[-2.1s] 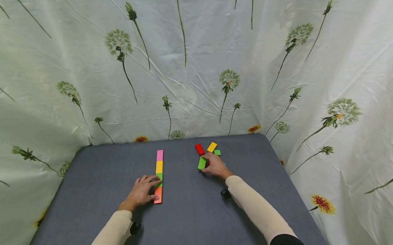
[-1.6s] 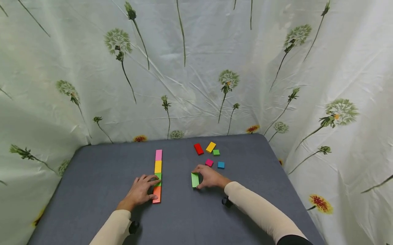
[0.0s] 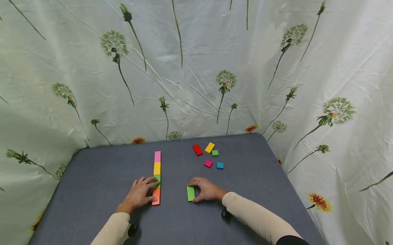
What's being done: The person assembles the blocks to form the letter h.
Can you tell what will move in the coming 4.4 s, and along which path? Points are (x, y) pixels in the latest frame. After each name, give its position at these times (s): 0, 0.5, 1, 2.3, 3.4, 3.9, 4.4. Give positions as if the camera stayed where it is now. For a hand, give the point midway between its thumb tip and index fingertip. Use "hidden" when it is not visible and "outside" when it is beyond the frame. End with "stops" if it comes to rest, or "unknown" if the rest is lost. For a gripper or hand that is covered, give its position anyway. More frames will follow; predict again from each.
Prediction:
red rectangular block: (197, 150) (197, 150) (197, 150) (195, 152) (189, 172) (189, 177) (190, 178)
right hand: (187, 196) (188, 195) (194, 162) (194, 153) (187, 173) (187, 178) (187, 179)

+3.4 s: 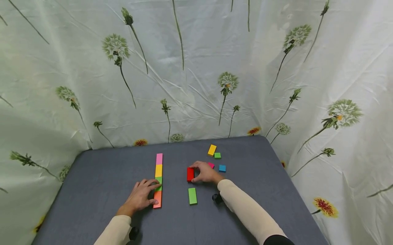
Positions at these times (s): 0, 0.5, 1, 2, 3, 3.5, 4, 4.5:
red rectangular block: (190, 174) (191, 179) (191, 181) stops
right hand: (188, 175) (188, 180) (189, 182) (187, 185) (188, 183) (201, 160) (207, 154) (208, 154)

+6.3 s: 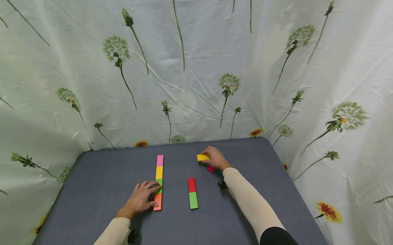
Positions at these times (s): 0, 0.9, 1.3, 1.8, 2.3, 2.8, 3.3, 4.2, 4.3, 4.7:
yellow rectangular block: (203, 157) (186, 165) (176, 169) (170, 172) stops
right hand: (200, 160) (182, 168) (173, 171) (167, 175) (165, 178) stops

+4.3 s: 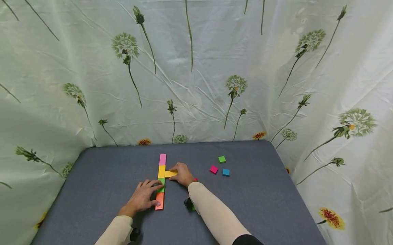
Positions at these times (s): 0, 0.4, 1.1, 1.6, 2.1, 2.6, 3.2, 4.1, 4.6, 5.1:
magenta square block: (214, 169) (214, 169) (214, 169) (214, 169) (214, 169) (214, 170) (214, 170) (202, 168) (191, 169) (184, 170)
right hand: (167, 176) (166, 176) (167, 175) (191, 167) (207, 170) (211, 171) (211, 172) (199, 170) (188, 171) (181, 172)

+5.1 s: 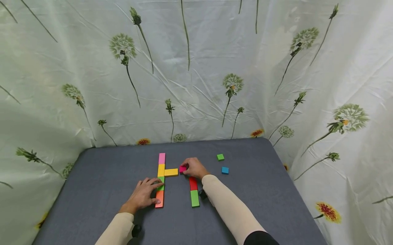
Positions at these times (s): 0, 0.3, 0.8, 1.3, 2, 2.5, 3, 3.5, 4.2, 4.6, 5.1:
blue square block: hidden hidden hidden hidden hidden hidden (225, 170) (225, 170) (219, 170) (210, 169) (199, 169)
right hand: (179, 171) (178, 172) (178, 173) (178, 174) (186, 169) (206, 169) (220, 171) (223, 173) (217, 172) (208, 171) (197, 171)

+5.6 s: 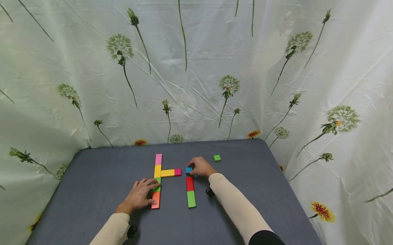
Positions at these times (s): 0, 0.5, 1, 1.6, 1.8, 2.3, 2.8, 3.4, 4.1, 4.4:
green square block: (217, 158) (217, 158) (217, 158) (217, 158) (217, 158) (217, 158) (217, 158) (217, 158) (206, 161) (200, 166)
right hand: (187, 172) (183, 172) (182, 173) (182, 173) (181, 173) (203, 163) (213, 159) (213, 160) (203, 165) (196, 169)

